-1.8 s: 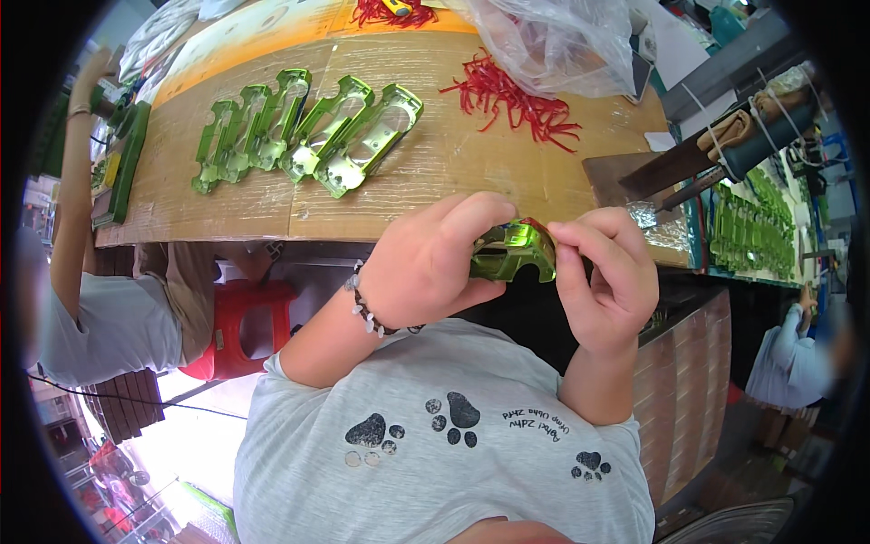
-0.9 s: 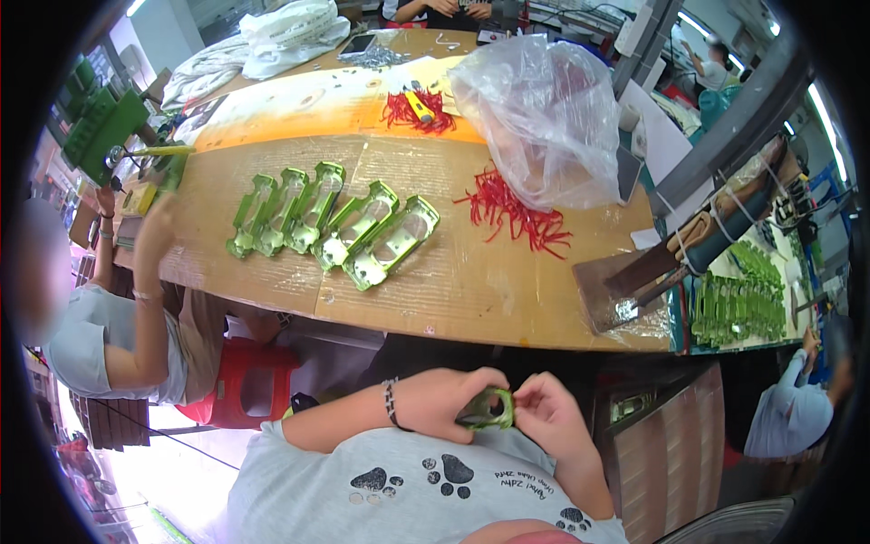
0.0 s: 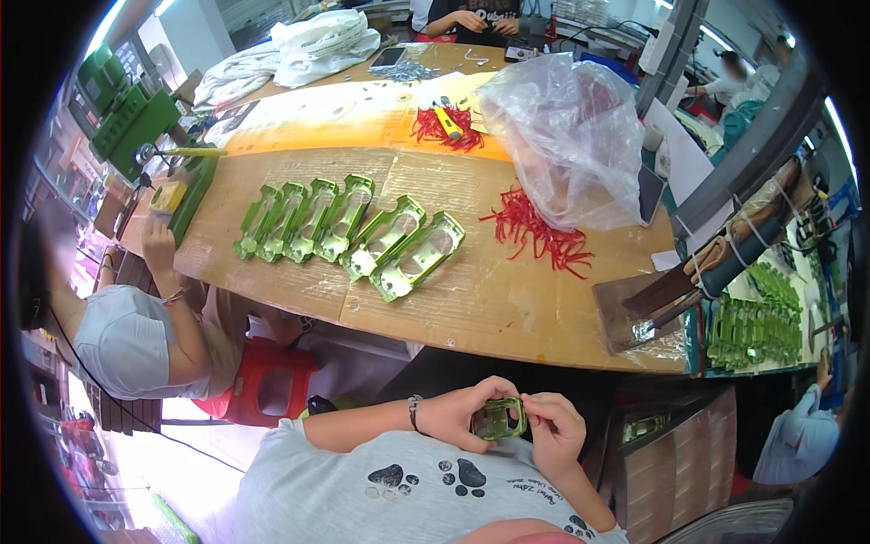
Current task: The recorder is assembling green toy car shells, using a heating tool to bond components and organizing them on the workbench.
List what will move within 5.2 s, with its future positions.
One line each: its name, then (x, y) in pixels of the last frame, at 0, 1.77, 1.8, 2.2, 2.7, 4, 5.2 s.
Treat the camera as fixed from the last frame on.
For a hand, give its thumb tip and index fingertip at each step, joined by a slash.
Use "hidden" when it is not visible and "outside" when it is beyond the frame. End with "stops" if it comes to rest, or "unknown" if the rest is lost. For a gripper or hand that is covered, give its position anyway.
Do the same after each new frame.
green toy car shell: (500, 419) (641, 380) (642, 381) (645, 373) (650, 372) (640, 363) (639, 455)
left hand: (492, 449)/(516, 400) (629, 377)/(636, 335) (630, 379)/(637, 335) (633, 373)/(641, 333) (634, 372)/(642, 331) (621, 356)/(621, 320) (412, 281)/(423, 277)
right hand: (529, 411)/(525, 406) (680, 389)/(642, 344) (682, 390)/(644, 343) (688, 376)/(650, 343) (694, 373)/(654, 342) (687, 360)/(639, 339) (637, 452)/(656, 461)

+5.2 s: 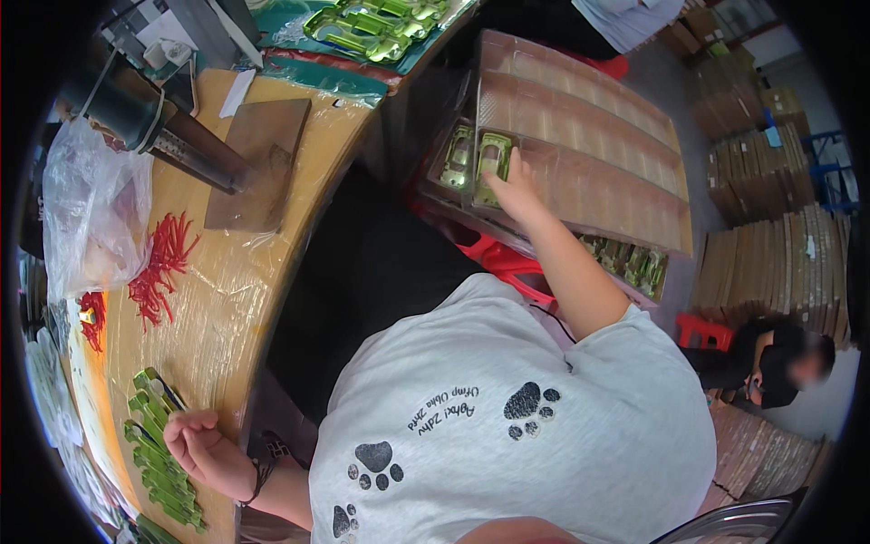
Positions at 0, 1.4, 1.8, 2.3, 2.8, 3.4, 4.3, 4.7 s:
green toy car shell: (492, 169) (473, 149) stops
green toy car shell: (163, 394) (190, 417) (220, 510) (275, 441) (283, 402) (265, 389) (268, 386) (279, 334)
small red plastic strip: hidden hidden hidden hidden hidden (246, 366) (267, 351) hidden
left hand: (186, 432)/(183, 420) (221, 427)/(217, 439) (247, 528)/(211, 477) (321, 450)/(252, 387) (324, 396)/(258, 367) (305, 382)/(247, 364) (309, 377)/(248, 346) (340, 325)/(274, 281)
right hand: (484, 172)/(512, 150) (218, 332)/(199, 326) (195, 321)/(193, 307) (232, 327)/(216, 318) (285, 357)/(251, 370) (276, 348)/(237, 358) (286, 350)/(260, 338) (340, 375)/(279, 265)

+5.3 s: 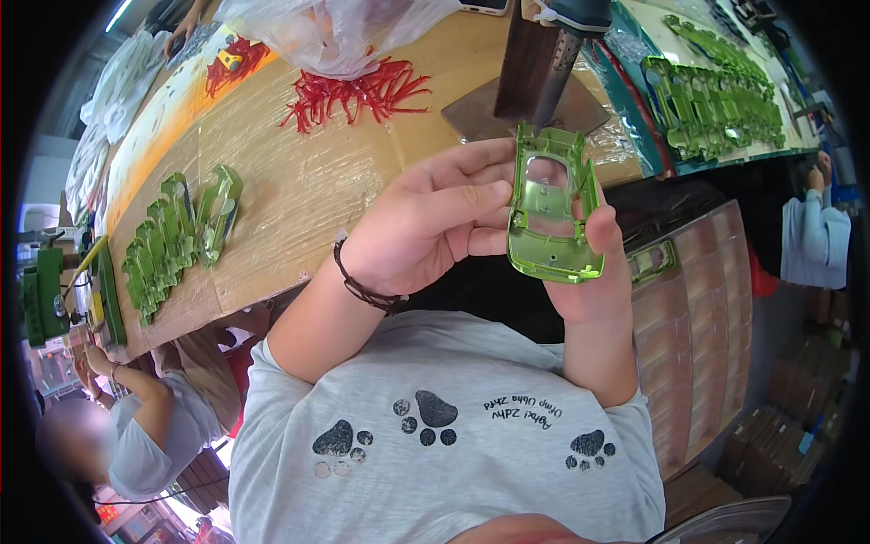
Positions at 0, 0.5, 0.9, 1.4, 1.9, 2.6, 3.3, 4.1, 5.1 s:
green toy car shell: (553, 204) (560, 203) (555, 188) (543, 194) (542, 199) (662, 310) stops
green toy car shell: (219, 212) (219, 212) (219, 212) (219, 212) (219, 212) (219, 212) (222, 198) (256, 288) (312, 291)
left hand: (508, 186)/(538, 151) (506, 174)/(533, 139) (503, 167)/(532, 145) (476, 167)/(490, 132) (478, 175)/(501, 150) outside (239, 216)/(218, 187) (266, 301)/(242, 212) (353, 317)/(297, 235)
right hand: (611, 214)/(547, 147) (649, 222)/(552, 143) (645, 202)/(539, 150) (619, 196)/(520, 138) (613, 203)/(523, 157) (666, 314)/(692, 312) (390, 247)/(367, 226) (331, 141)/(330, 129) (324, 221)/(288, 183)

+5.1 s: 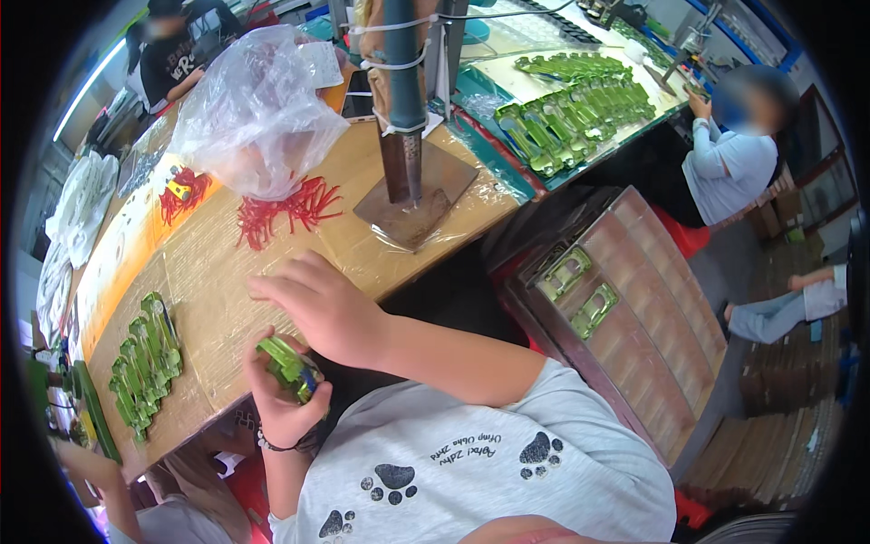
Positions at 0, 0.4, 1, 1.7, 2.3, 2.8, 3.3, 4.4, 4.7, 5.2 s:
green toy car shell: (290, 369) (382, 358) (396, 339) (391, 345) (392, 350) (403, 358) (419, 359) (435, 346) (457, 322) (450, 242)
left hand: (328, 385)/(269, 326) (389, 378)/(379, 324) (403, 361)/(395, 314) (395, 374)/(394, 321) (401, 379)/(395, 321) (413, 388)/(408, 329) (430, 397)/(425, 338) (454, 376)/(435, 320) (434, 335)/(445, 285) (413, 249)/(422, 211)
right hand: (289, 305)/(261, 276) (396, 337)/(392, 324) (411, 334)/(409, 330) (418, 329)/(415, 322) (422, 333)/(424, 330) (433, 338)/(432, 338) (446, 357)/(441, 347) (434, 399)/(450, 322) (471, 341)/(465, 272) (482, 234)/(445, 208)

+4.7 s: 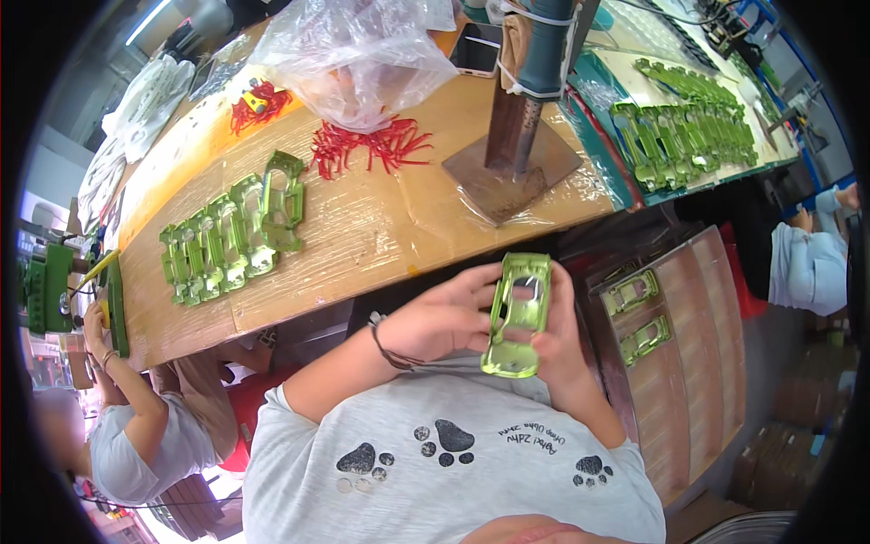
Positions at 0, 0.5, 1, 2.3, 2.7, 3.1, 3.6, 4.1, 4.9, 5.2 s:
green toy car shell: (517, 314) (538, 232) (537, 223) (518, 215) (524, 263) (652, 353) (652, 369) stops
green toy car shell: (281, 200) (281, 200) (281, 200) (281, 200) (281, 200) (281, 200) (281, 200) (282, 208) (316, 255) (319, 257)
left hand: (491, 323)/(515, 272) (499, 229)/(515, 189) (489, 212)/(517, 191) (468, 213)/(481, 180) (482, 273)/(493, 221) (413, 346)/(455, 302) (272, 219)/(257, 183) (283, 238)/(259, 204) (298, 305)/(275, 245) (317, 300)/(308, 251)
right hand: (526, 340)/(538, 264) (577, 235)/(538, 192) (593, 215)/(527, 204) (569, 205)/(501, 191) (573, 265)/(518, 221) (667, 359)/(659, 344) (654, 373)/(659, 371) (607, 357)/(646, 351) (386, 224)/(398, 177) (402, 227)/(415, 191)

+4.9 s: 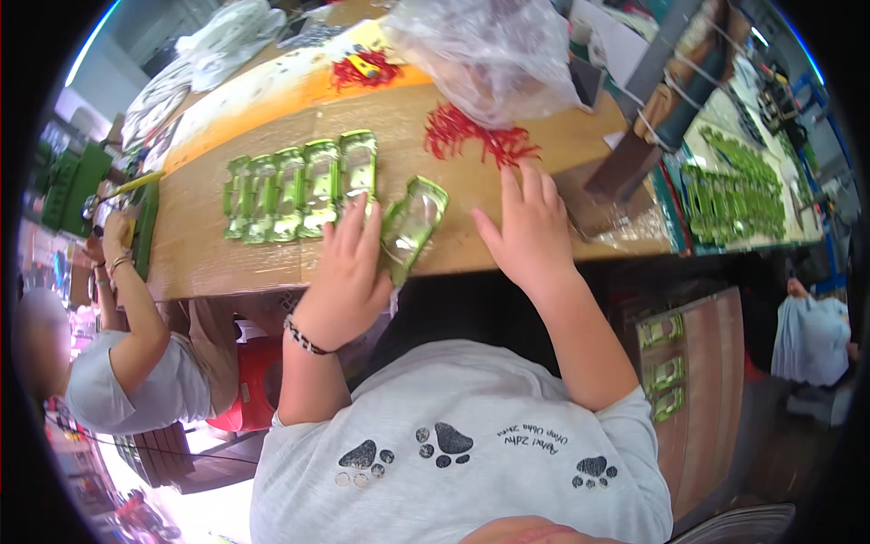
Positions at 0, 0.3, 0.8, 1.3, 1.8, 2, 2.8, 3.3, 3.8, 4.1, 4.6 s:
green toy car shell: (412, 227) (415, 230) (452, 254) (478, 310) (497, 317) (494, 313) (489, 307) (492, 313) (517, 325) (535, 319) (576, 297)
small red plastic strip: hidden hidden (521, 221) (519, 240) (523, 278) (511, 282) (508, 282) hidden hidden hidden hidden
left hand: (375, 273)/(372, 206) (401, 271)/(404, 221) (450, 293)/(439, 217) (474, 348)/(474, 268) (484, 346)/(501, 285) (485, 341)/(500, 283) (473, 335)/(490, 283) (474, 333)/(501, 283) (513, 368)/(539, 296) (536, 347)/(549, 286) (554, 275)/(574, 256)
right hand: (483, 216)/(505, 177) (497, 224)/(516, 194) (535, 235)/(528, 220) (535, 246)/(536, 241) (541, 292)/(536, 278) (528, 295)/(523, 282) (521, 295)/(520, 279) (522, 308)/(517, 293) (546, 349)/(557, 312) (514, 365)/(576, 286) (611, 316)/(599, 258)

